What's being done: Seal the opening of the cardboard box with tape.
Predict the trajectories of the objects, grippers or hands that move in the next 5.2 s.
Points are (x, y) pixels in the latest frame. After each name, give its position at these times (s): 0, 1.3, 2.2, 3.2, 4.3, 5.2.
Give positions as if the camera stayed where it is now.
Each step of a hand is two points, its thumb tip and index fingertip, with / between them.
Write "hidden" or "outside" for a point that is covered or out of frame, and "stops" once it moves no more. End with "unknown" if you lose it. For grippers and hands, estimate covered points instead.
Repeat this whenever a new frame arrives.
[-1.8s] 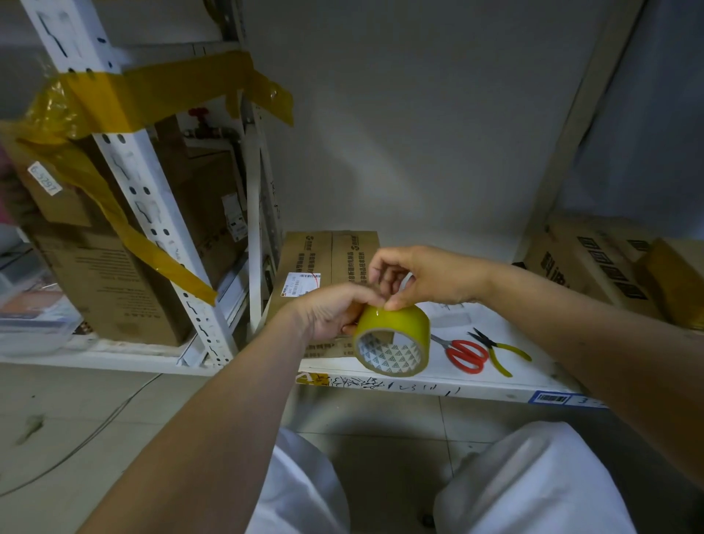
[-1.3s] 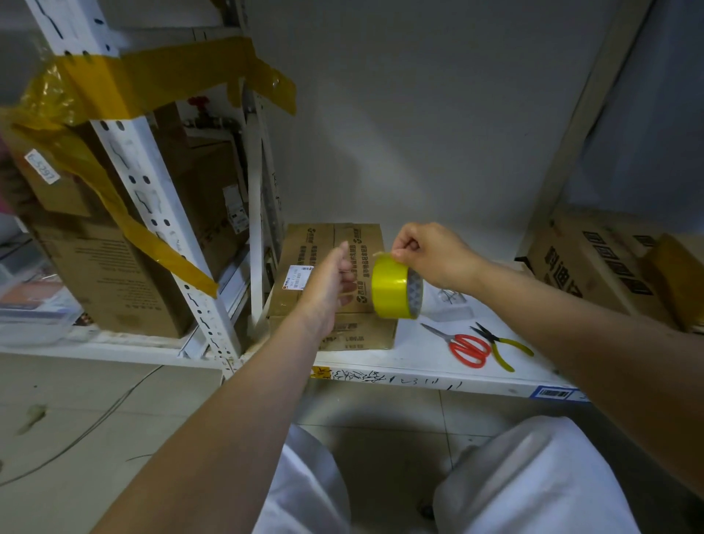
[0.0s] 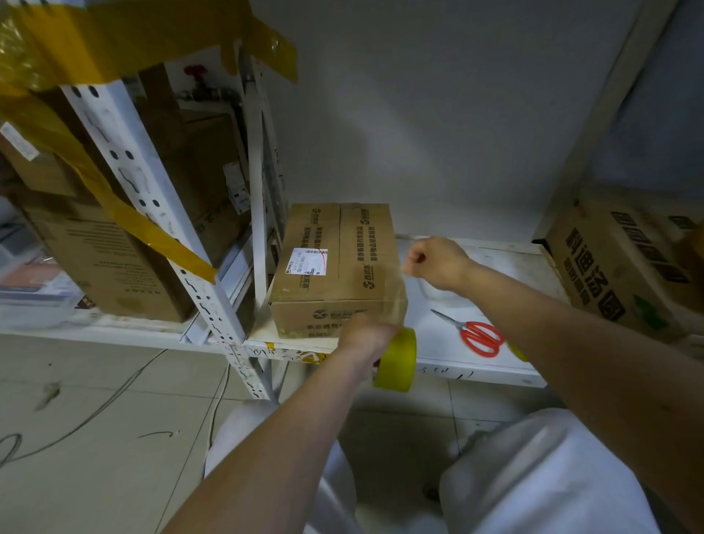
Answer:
left hand: (408, 322)/(395, 327) (392, 320)/(395, 322) (397, 322)/(391, 323) (399, 331)/(392, 326) (392, 320)/(384, 323) (395, 322)/(389, 323)
right hand: (404, 267)/(407, 271) (391, 280)/(403, 272) (389, 282)/(388, 285) (388, 312)/(385, 292) (468, 334)/(473, 331) (461, 349)/(479, 348)

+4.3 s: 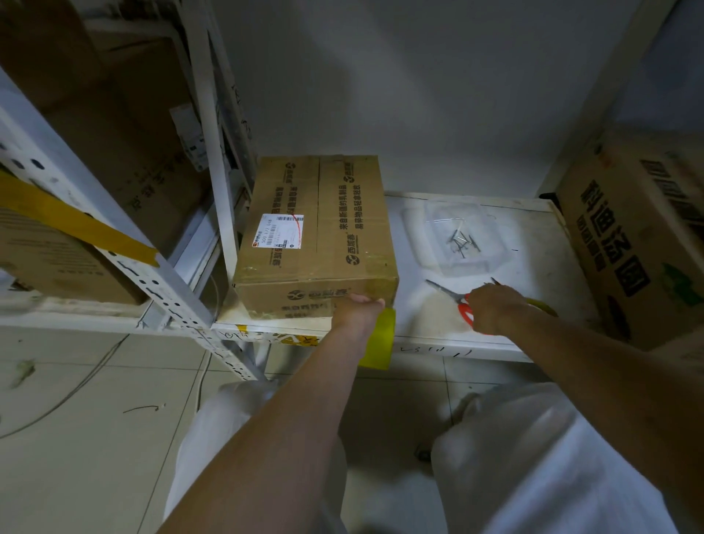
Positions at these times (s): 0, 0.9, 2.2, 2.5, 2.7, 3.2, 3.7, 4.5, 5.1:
yellow tape roll: (378, 339) (378, 339) (372, 345) (365, 349) (367, 348) (364, 348) (364, 344) (359, 350) (245, 325)
red-handled scissors: (461, 302) (477, 308) (427, 300) (441, 302) (452, 327) (463, 308) (464, 321) stops
left hand: (381, 298)/(372, 303) (384, 301)/(377, 303) (382, 306)/(375, 307) (376, 311)/(366, 308) (377, 310)/(368, 306) (371, 311)/(364, 308) (373, 304)/(363, 304) (368, 310)/(358, 311) (214, 300)/(211, 296)
right hand: (467, 310)/(473, 305) (460, 332)/(481, 329) (416, 316)/(437, 305) (434, 324)/(452, 304) (444, 345)/(462, 326) (464, 305)/(468, 292) (389, 282)/(385, 240) (364, 286)/(396, 264) (373, 255)/(382, 252)

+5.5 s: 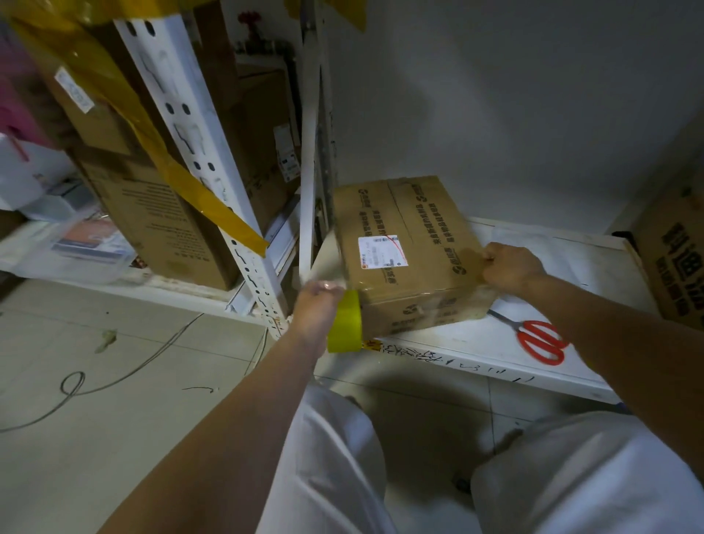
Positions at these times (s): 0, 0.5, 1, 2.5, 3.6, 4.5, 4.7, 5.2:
yellow tape roll: (344, 322) (410, 361) (419, 371) (447, 337) (434, 344) (437, 347) (436, 348) (431, 357)
small cardboard box with white label: (409, 253) (409, 264) (401, 259) (381, 253) stops
left hand: (343, 286)/(340, 285) (413, 323)/(413, 323) (432, 335)/(431, 335) (466, 325)/(436, 293) (449, 303)/(436, 306) (451, 307)/(435, 306) (453, 330)/(445, 320) (457, 327)/(441, 318)
right hand: (488, 267)/(481, 261) (486, 271)/(470, 258) (460, 279)/(466, 258) (454, 302)/(461, 304) (451, 278)/(459, 277) (459, 277)/(467, 282) (459, 275)/(461, 255) (446, 304)/(454, 295)

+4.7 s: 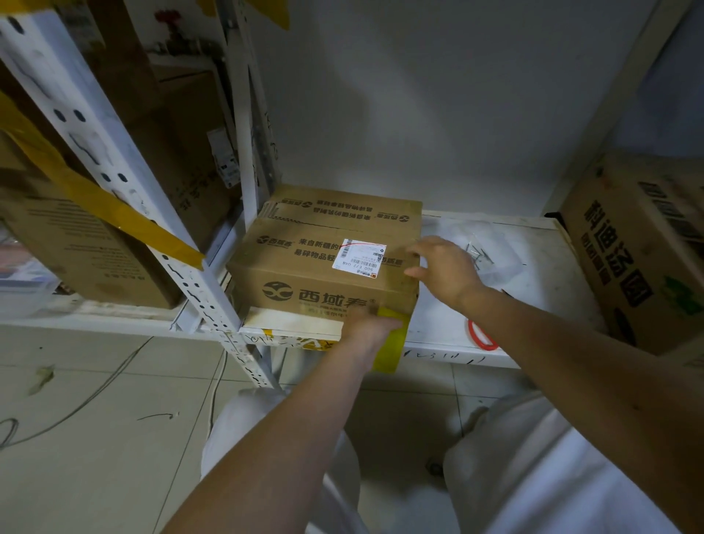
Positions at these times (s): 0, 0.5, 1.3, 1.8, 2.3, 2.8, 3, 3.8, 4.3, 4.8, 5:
yellow tape roll: (389, 342) (387, 352) (384, 354) (382, 355) (378, 356) (376, 357) (376, 357) (374, 357) (361, 377) stops
red-handled scissors: (481, 334) (481, 334) (481, 334) (481, 334) (478, 314) (484, 338) (464, 333) (439, 325) (467, 336) (471, 309) (466, 323)
right hand: (406, 268)/(406, 248) (396, 297)/(403, 288) (382, 295)/(396, 279) (456, 270)/(456, 277) (485, 323)/(490, 323) (468, 342)/(467, 351) (447, 342)/(449, 351) (420, 341)/(433, 348) (444, 352)/(470, 354) (471, 323)/(489, 313) (430, 286)/(436, 262)

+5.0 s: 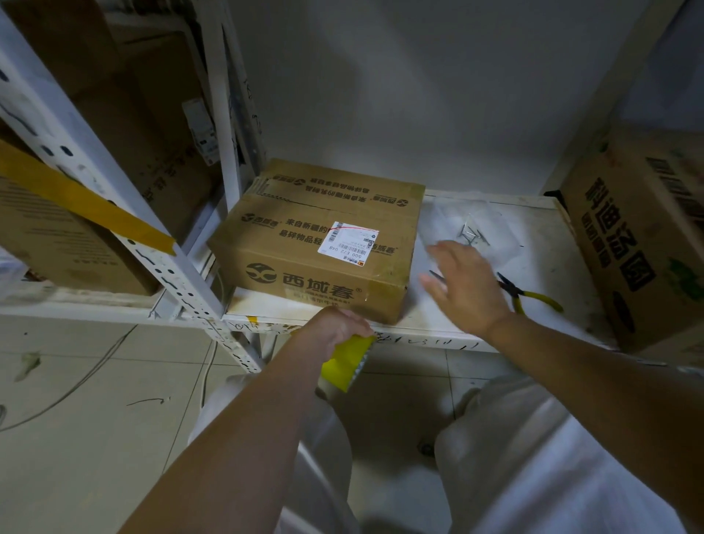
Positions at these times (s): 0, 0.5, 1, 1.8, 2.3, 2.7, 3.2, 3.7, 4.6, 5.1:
yellow tape roll: (347, 361) (347, 367) (329, 358) (245, 344) (266, 362) (309, 362) (368, 361) (353, 344) (367, 332) (363, 335)
small cardboard box with white label: (321, 238) (321, 238) (321, 238) (348, 248) (334, 247) (344, 249) (300, 249) (308, 244) stops
left hand: (377, 337)/(372, 331) (372, 338)/(368, 332) (352, 329)/(347, 322) (236, 324)/(237, 312) (255, 328)/(256, 319) unknown
right hand: (422, 271)/(429, 245) (392, 311)/(397, 262) (359, 294)/(388, 269) (443, 280)/(414, 252) (398, 242)/(383, 225) (361, 264)/(391, 245) (325, 292)/(337, 271) (355, 261)/(362, 274) (362, 299)/(355, 289) (358, 311)/(356, 298)

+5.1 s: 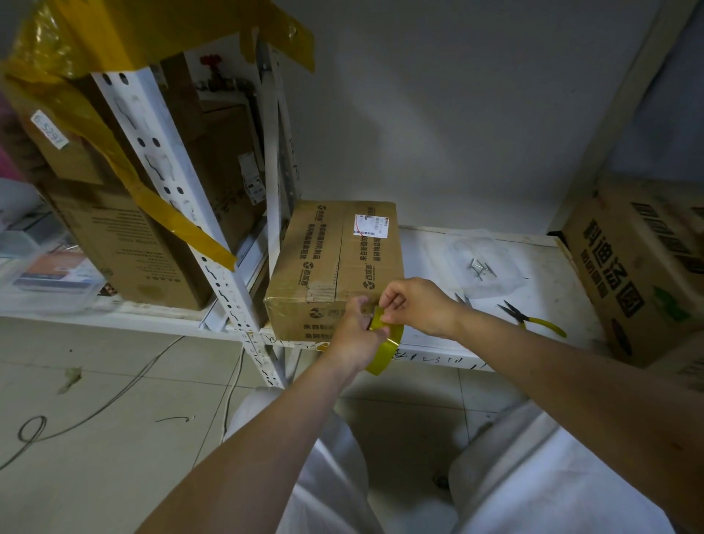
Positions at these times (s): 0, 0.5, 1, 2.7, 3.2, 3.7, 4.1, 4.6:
yellow tape roll: (384, 340) (389, 338) (381, 340) (390, 337) (391, 344) (391, 341) (392, 346) (385, 362)
left hand: (388, 328)/(375, 300) (394, 328)/(383, 303) (387, 322)/(388, 301) (298, 285)/(294, 286) (395, 305)/(383, 310) (403, 321)/(397, 319) (391, 316)/(386, 320) (391, 336)/(392, 331)
right hand: (380, 320)/(379, 308) (387, 314)/(383, 307) (387, 308)/(382, 308) (386, 277)/(392, 278) (385, 283)/(400, 257) (391, 289)/(400, 282) (384, 304)/(387, 299) (381, 304)/(387, 297)

